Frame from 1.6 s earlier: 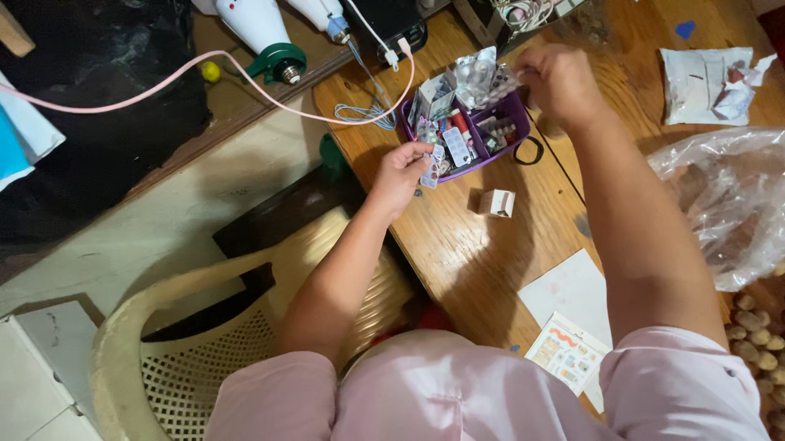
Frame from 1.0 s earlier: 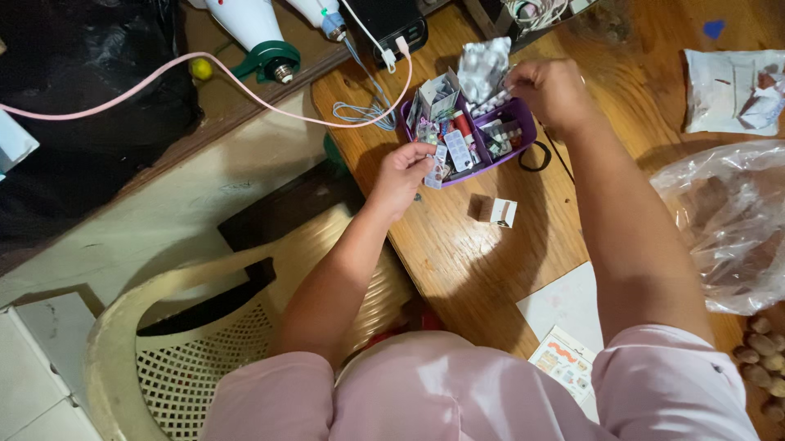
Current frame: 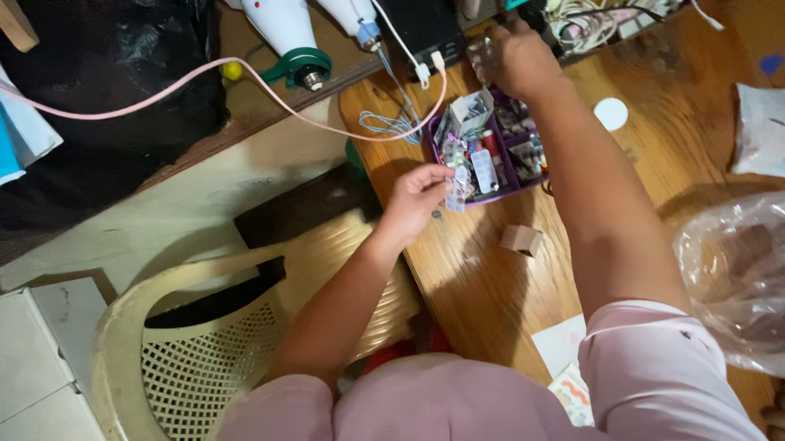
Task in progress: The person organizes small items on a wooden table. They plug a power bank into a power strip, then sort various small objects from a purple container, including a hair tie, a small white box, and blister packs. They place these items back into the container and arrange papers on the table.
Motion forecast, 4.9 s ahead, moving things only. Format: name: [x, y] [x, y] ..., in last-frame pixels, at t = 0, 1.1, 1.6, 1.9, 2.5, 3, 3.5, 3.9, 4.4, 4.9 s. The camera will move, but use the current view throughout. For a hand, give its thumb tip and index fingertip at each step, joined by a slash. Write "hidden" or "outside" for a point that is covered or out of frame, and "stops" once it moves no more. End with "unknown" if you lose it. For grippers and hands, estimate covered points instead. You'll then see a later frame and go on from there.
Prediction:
large silver blister pack: [483, 58] [553, 142] [565, 163] [561, 172] [605, 175] [610, 171] [610, 175] [553, 190] [542, 203] [550, 196]
left hand: [451, 187]/[455, 176] [522, 141]/[535, 135] [540, 171]/[542, 154] [535, 183]/[539, 160] [526, 187]/[534, 163] [538, 210]/[542, 186] [537, 211]/[539, 184] [531, 201]/[536, 172] [522, 213]/[531, 178] [527, 218]/[528, 188]
right hand: [487, 70]/[492, 31] [581, 133]/[601, 101] [527, 225]/[602, 137] [556, 203]/[605, 143] [675, 179]/[665, 152] [671, 153]/[660, 134] [668, 160]/[660, 141] [563, 202]/[570, 179] [537, 250]/[551, 196] [527, 238]/[580, 153]

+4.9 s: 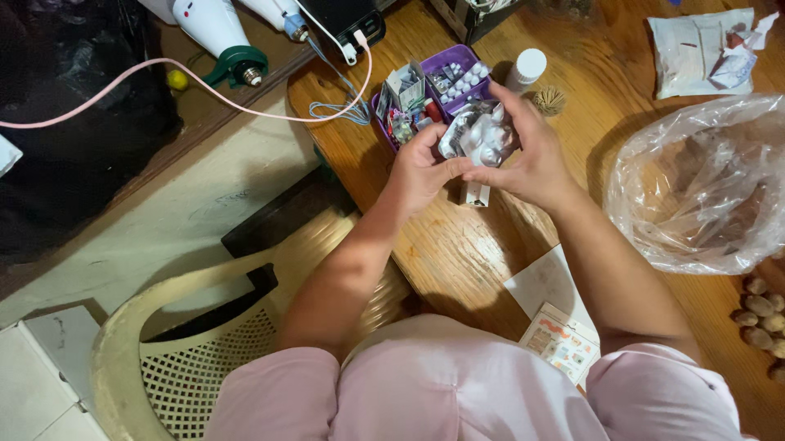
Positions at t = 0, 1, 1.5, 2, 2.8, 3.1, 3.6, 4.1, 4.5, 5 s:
large silver blister pack: [480, 134] [462, 165] [468, 140] [460, 40] [449, 56] [460, 56] stops
small used blister strip: hidden hidden hidden [428, 148] [428, 148] [425, 148] [409, 126] [390, 128] [394, 131] [444, 91]
small white printed blister strip: hidden hidden hidden [436, 133] [436, 133] [434, 131] [431, 129] [427, 126] [429, 123] [450, 84]
left hand: [467, 161]/[464, 134] [459, 148]/[453, 140] [447, 133]/[450, 123] [407, 151]/[399, 149] [408, 146]/[391, 139] [409, 144]/[395, 139] [407, 130]/[404, 120] [386, 136]/[381, 131] [389, 136]/[386, 133] [441, 102]/[438, 98]
right hand: [466, 176]/[494, 86] [467, 160]/[468, 135] [479, 140]/[484, 117] [472, 35]/[463, 6] [461, 63]/[453, 45] [440, 135]/[419, 129] [428, 125]/[425, 109] [434, 140]/[439, 113] [443, 126]/[442, 115] [457, 95]/[453, 82]

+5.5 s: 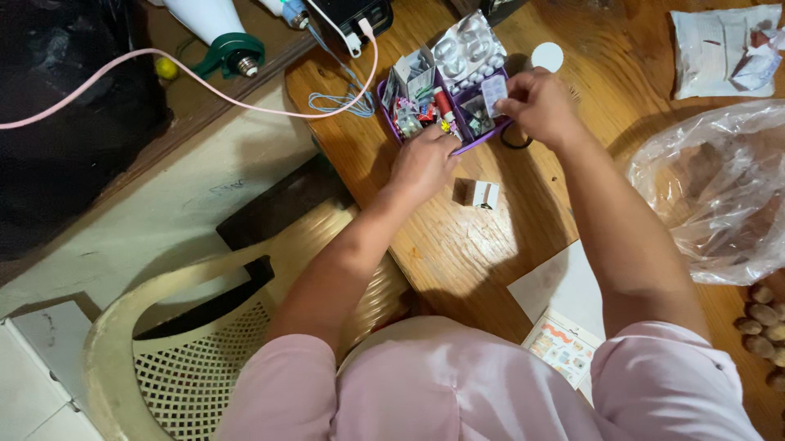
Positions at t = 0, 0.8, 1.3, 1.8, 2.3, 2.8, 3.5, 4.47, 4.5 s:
small white printed blister strip: [494, 94] [484, 108] stops
green clothespin: hidden [472, 113] [421, 178] [341, 303] [319, 337] stops
small white and red box: [482, 194] [482, 194] [482, 194] [482, 194] [477, 191] [472, 187] [438, 143] [440, 149] [440, 149]
white pill bottle: [545, 59] [545, 59] [545, 59] [545, 59] [545, 59] [545, 59] [545, 59] [506, 67] [490, 75]
left hand: [457, 161]/[458, 145] [463, 101]/[460, 100] [439, 91]/[452, 108] [460, 111]/[463, 124] [443, 131]/[443, 134] [409, 144]/[412, 136] [430, 157]/[434, 135] [427, 174]/[422, 137] [428, 174]/[424, 138]
right hand: [500, 106]/[507, 97] [488, 123]/[487, 108] [451, 178]/[445, 168] [360, 288]/[352, 285] [442, 242]/[431, 213] [478, 196]/[472, 167] [453, 137]/[455, 124] [506, 88]/[519, 38] [493, 93]/[503, 41]

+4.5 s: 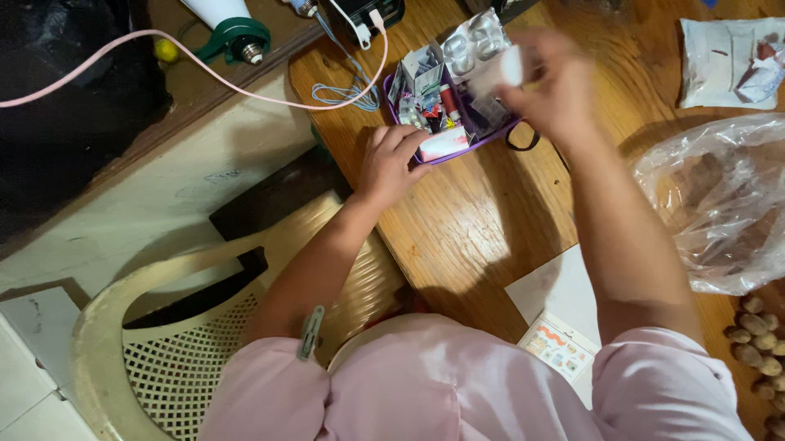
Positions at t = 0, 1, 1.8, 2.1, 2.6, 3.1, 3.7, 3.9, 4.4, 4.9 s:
small white and red box: [443, 145] [440, 115] [501, 100] [501, 101] [506, 99] [506, 100] [465, 133] stops
white pill bottle: [498, 71] [501, 175] [502, 175] [502, 175] [502, 175] [502, 175] [502, 175] [502, 175] [502, 175] [495, 177]
left hand: [430, 169]/[428, 133] [427, 132]/[426, 100] [436, 145]/[459, 153] [436, 155]/[440, 131] [446, 153]/[453, 155] [461, 145]/[461, 129] [429, 145]/[436, 149] [433, 143]/[426, 136] [424, 142]/[437, 142] [398, 161]/[415, 159]
right hand: [500, 89]/[513, 36] [503, 194]/[501, 158] [496, 104]/[523, 82] [499, 105]/[520, 91] [503, 101]/[526, 87] [504, 102]/[525, 90] [469, 148]/[467, 115] [470, 149]/[457, 122] [470, 153]/[477, 107] [491, 193]/[487, 157]

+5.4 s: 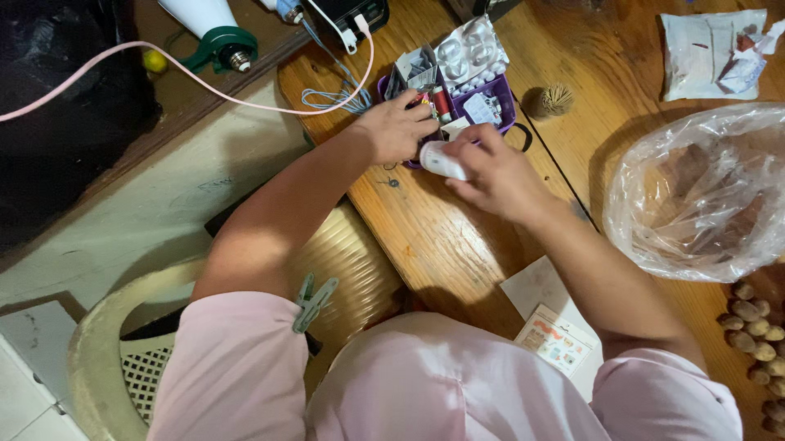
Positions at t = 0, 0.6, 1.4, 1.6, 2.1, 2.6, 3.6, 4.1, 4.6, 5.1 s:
white pill bottle: [445, 159] [424, 141] [437, 141] [493, 123] [522, 172] [523, 171] hidden hidden hidden hidden
round toothpick holder: [551, 102] [551, 102] [551, 102] [551, 102] [551, 102] [547, 98] [421, 147] [427, 146] stops
left hand: [397, 149]/[403, 150] [386, 140]/[385, 142] [378, 136]/[383, 140] [382, 143]/[386, 150] [385, 142]/[384, 149] [386, 143]/[387, 150] [400, 140]/[410, 133] [395, 151]/[396, 137] [404, 144]/[414, 128] [392, 134]/[393, 130]
right hand: [451, 185]/[446, 153] [430, 161]/[422, 132] [442, 161]/[437, 124] [489, 138]/[504, 96] [511, 188]/[525, 145] [538, 111]/[540, 81] [434, 158]/[425, 133] [435, 151]/[427, 131] [441, 160]/[427, 135] [441, 159]/[430, 135]

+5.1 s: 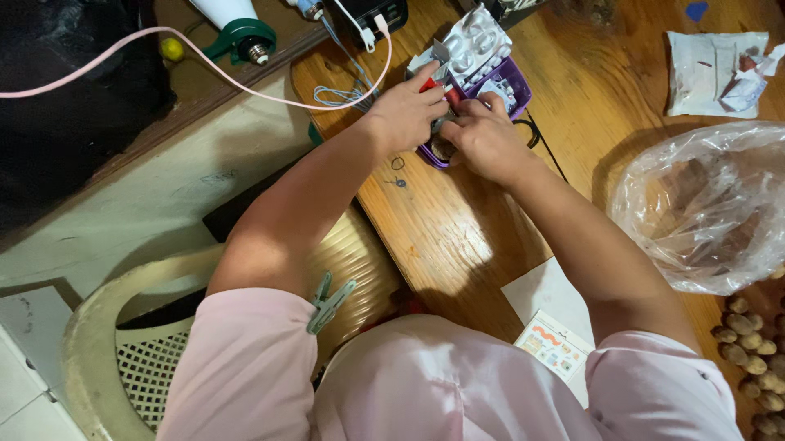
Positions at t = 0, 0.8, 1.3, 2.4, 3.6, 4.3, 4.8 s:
white pill bottle: hidden [523, 177] [524, 154] [450, 93] stops
black hair tie: [525, 134] [525, 134] [525, 134] hidden [518, 138] [449, 92] [415, 93]
purple divided container: [461, 104] [461, 104] [461, 104] [461, 104] [458, 104] [452, 99] [444, 95]
left hand: [406, 134]/[407, 130] [418, 145]/[406, 145] [472, 159]/[479, 153] [449, 143]/[449, 135] [410, 125]/[407, 131] [406, 119]/[402, 128] [399, 114]/[397, 124]
right hand: [455, 162]/[445, 137] [517, 192]/[515, 157] [523, 165]/[530, 134] [449, 95]/[470, 61] [527, 135]/[536, 125] [461, 83]/[473, 80] [513, 100]/[516, 90]

